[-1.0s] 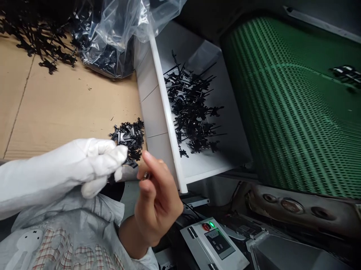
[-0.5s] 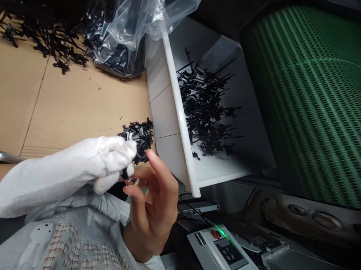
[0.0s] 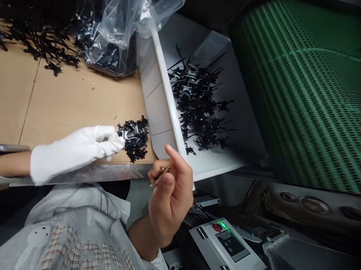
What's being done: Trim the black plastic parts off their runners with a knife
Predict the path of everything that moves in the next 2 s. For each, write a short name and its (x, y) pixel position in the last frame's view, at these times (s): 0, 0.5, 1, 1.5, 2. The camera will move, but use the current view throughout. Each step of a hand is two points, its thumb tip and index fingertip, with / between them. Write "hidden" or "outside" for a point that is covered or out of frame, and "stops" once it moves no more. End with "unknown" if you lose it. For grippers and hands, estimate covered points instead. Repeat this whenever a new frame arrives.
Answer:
small trimming knife: (161, 174) (143, 165) (143, 167) (143, 150) (149, 157)
left hand: (121, 141)/(106, 154) (123, 129)/(116, 129) unknown
right hand: (164, 170)/(164, 147) (138, 160)/(144, 145) (134, 162)/(139, 150) (134, 147)/(135, 146) (138, 149)/(137, 147)

